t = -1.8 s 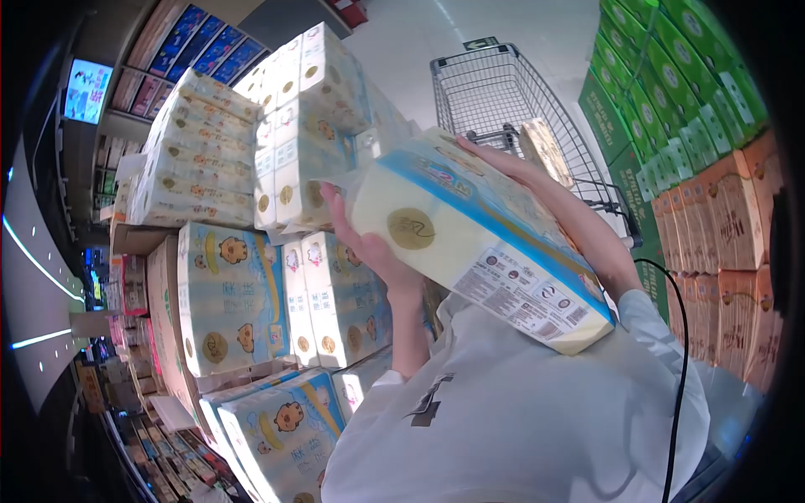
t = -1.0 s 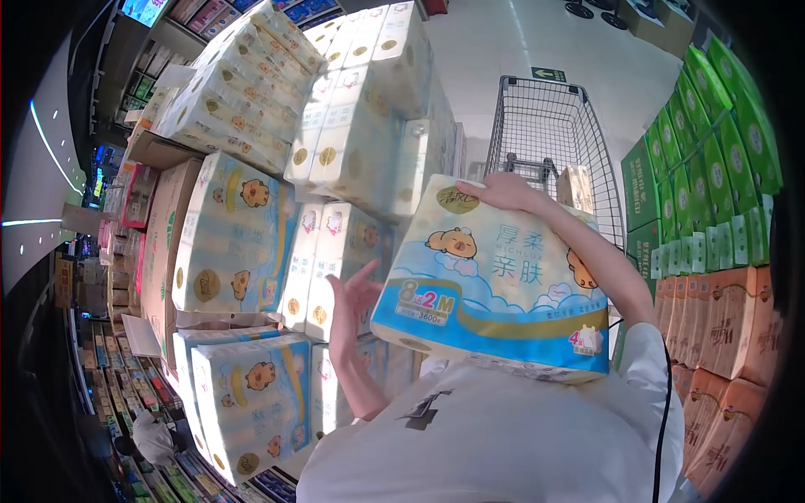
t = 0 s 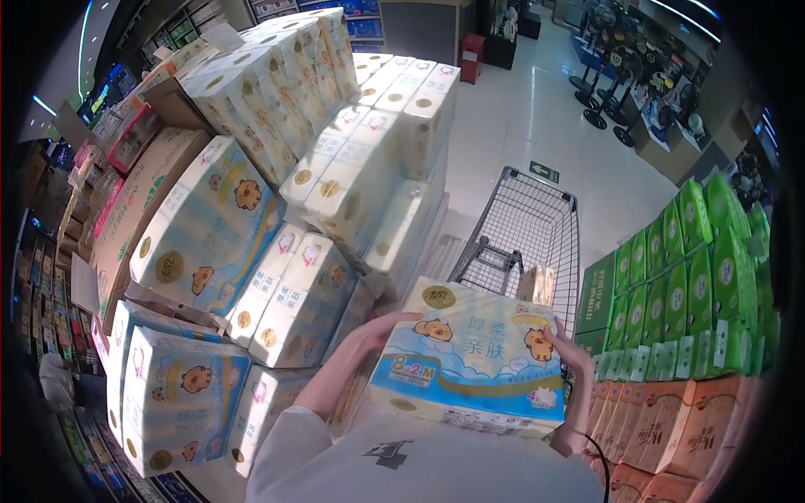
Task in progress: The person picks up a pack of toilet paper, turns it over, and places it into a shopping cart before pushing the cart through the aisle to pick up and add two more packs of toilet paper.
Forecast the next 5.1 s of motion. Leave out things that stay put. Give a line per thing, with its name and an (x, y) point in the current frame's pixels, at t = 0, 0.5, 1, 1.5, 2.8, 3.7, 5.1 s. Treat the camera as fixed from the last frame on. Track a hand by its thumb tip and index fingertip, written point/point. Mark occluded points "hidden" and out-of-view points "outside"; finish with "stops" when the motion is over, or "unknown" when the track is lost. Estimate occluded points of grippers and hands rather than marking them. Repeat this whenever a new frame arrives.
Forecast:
blue and cream toilet paper pack with cartoon print: (475, 355) (469, 304) (407, 215) (379, 196) (387, 176) (392, 171) (392, 171)
wire shopping cart: (522, 245) (522, 245) (522, 245) (522, 245) (522, 245) (520, 263) (532, 178)
left hand: (422, 316)/(433, 325) (401, 277)/(386, 242) (394, 284)/(362, 259) (378, 253)/(345, 243) (396, 249)/(355, 247) (465, 285)/(463, 276) (481, 173)/(480, 175)
right hand: (548, 325)/(551, 323) (561, 260)/(557, 257) (479, 128)/(453, 138) (400, 154)/(415, 153) (405, 156)/(410, 165) (582, 343)/(586, 348) (589, 228)/(591, 222)

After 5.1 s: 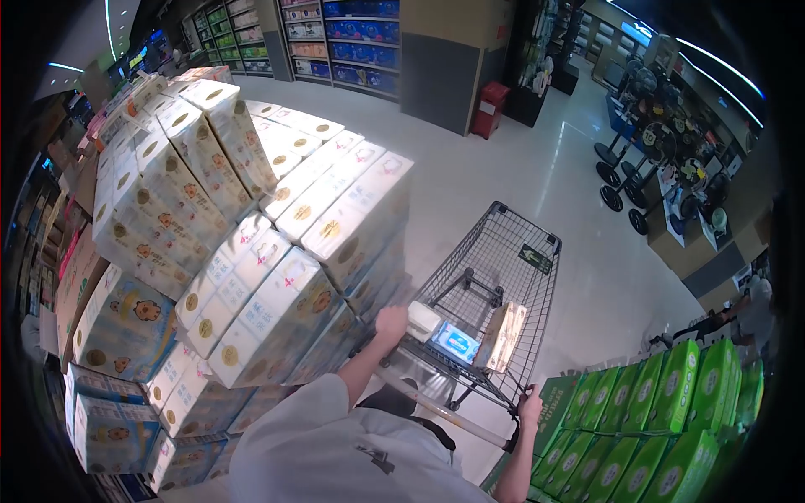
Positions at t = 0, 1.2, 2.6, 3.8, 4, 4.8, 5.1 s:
wire shopping cart: (481, 314) (489, 218) (486, 159) (430, 135) (421, 132) (391, 117) (379, 110)
left hand: (401, 315)/(401, 314) (440, 245)/(429, 243) (447, 194)/(439, 195) (408, 163)/(403, 164) (402, 157)/(397, 157) (379, 139)/(376, 141) (368, 134)/(364, 138)
right hand: (524, 396)/(530, 390) (554, 285)/(552, 273) (550, 188)/(548, 185) (494, 142)/(490, 138) (485, 135)/(482, 132) (451, 110)/(446, 109) (434, 104)/(430, 103)

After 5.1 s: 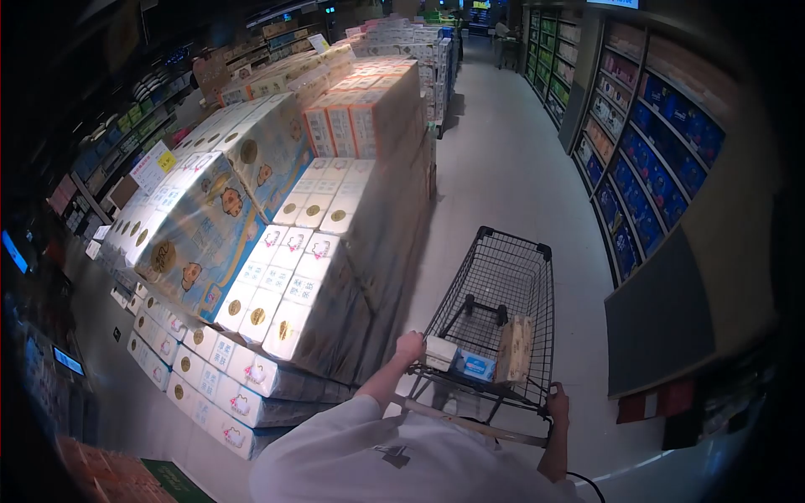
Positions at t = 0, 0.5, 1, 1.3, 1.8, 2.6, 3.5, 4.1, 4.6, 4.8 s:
wire shopping cart: (491, 327) (531, 259) (514, 204) (493, 176) (478, 151) (505, 117) (497, 98) (480, 91) (473, 91) (475, 86)
left hand: (423, 344)/(420, 340) (425, 324)/(422, 323) (424, 292)/(417, 290) (421, 268)/(418, 269) (429, 236)/(427, 236) (458, 199)/(455, 199) (453, 169)/(451, 170) (447, 152)/(446, 154) (448, 144)/(447, 146) (451, 141)/(450, 143)
right hand: (550, 395)/(552, 387) (561, 353)/(562, 343) (551, 313)/(550, 304) (545, 290)/(544, 283) (544, 260)/(543, 256) (553, 210)/(552, 207) (538, 178)/(535, 176) (525, 161)/(526, 162) (520, 153)/(524, 154) (516, 145)/(521, 144)

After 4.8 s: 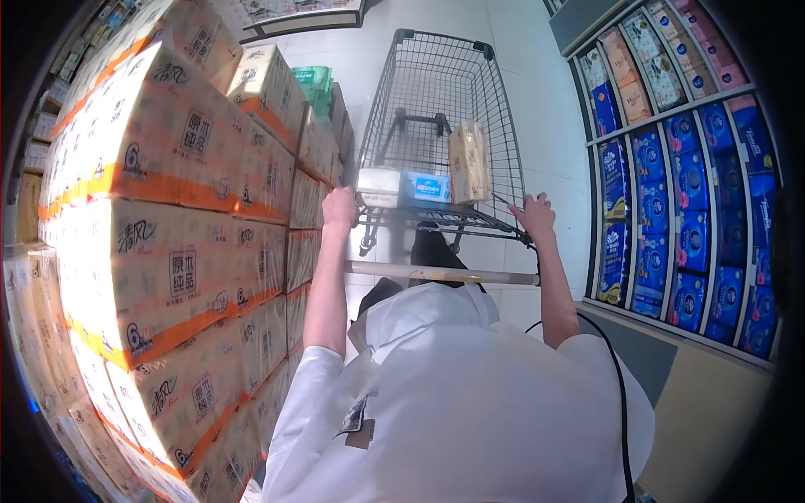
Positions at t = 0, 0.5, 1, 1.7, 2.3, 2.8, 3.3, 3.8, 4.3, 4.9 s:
wire shopping cart: (438, 148) (479, 66) (495, 100) stops
beige tissue pack with orange stripe: (468, 162) (479, 119) (482, 107) (498, 31) outside (309, 4) (317, 5) (328, 21) (390, 63) (386, 76)
left hand: (348, 200)/(348, 198) (377, 168)/(367, 159) (484, 131)/(481, 123) (452, 79)/(434, 87) (298, 58)/(333, 34) (246, 78)/(276, 44) (340, 90)/(278, 73) (320, 72)/(244, 69) (307, 86)/(340, 71) (290, 89)/(330, 75)
right hand: (515, 206)/(528, 205) (473, 133)/(490, 123) (491, 122)/(493, 124) (539, 40)/(537, 50) outside outside (423, 17)/outside outside outside (472, 28)/outside

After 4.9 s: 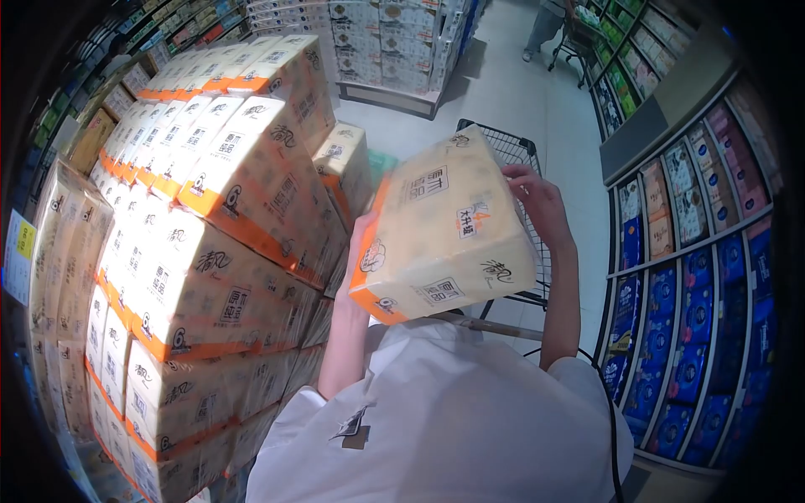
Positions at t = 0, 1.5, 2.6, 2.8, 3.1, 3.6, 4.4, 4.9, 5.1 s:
beige tissue pack with orange stripe: (443, 226) (349, 276) (418, 193) (438, 177) (462, 172) (480, 171) (367, 41) (317, 68) (322, 87)
left hand: (372, 211)/(403, 207) (270, 266)/(310, 228) (395, 226)/(322, 196) (414, 213)/(342, 183) (436, 207)/(366, 181) (455, 205)/(393, 181) (355, 123)/(330, 75) (324, 127)/(299, 108) (328, 132)/(310, 108)
right hand: (515, 200)/(505, 167) (443, 232)/(473, 213) (460, 212)/(455, 191) (468, 202)/(461, 185) (480, 196)/(473, 183) (492, 198)/(485, 186) (407, 99)/(402, 92) (367, 109)/(359, 103) (365, 113)/(358, 104)

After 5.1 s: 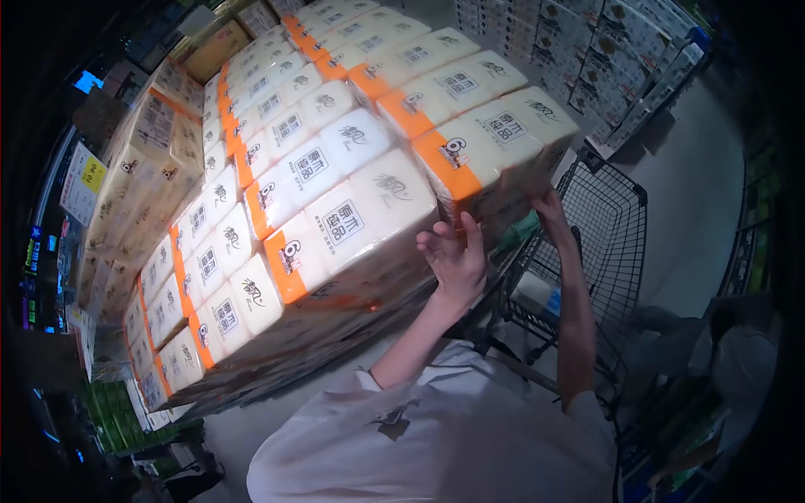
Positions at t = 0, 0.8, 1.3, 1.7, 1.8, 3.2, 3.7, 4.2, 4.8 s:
wire shopping cart: (579, 264) (579, 264) (579, 264) (584, 276) (583, 274) (625, 204) (619, 171) (600, 132) (582, 96)
beige tissue pack with orange stripe: (498, 157) (491, 157) (482, 150) (382, 118) stops
left hand: (474, 228)/(465, 208) (527, 254)/(545, 229) (475, 277)/(485, 244) (507, 301)/(510, 274) (510, 302)/(508, 276) (586, 222)/(584, 210) (581, 195)/(575, 194) (578, 166)/(570, 163) (572, 131)/(562, 126)
right hand: (530, 199)/(529, 175) (597, 266)/(599, 254) (515, 227)/(523, 208) (595, 293)/(602, 282) (610, 321)/(619, 313) (670, 272)/(669, 261) (679, 220)/(680, 216) (668, 170)/(668, 175) (647, 122)/(649, 127)

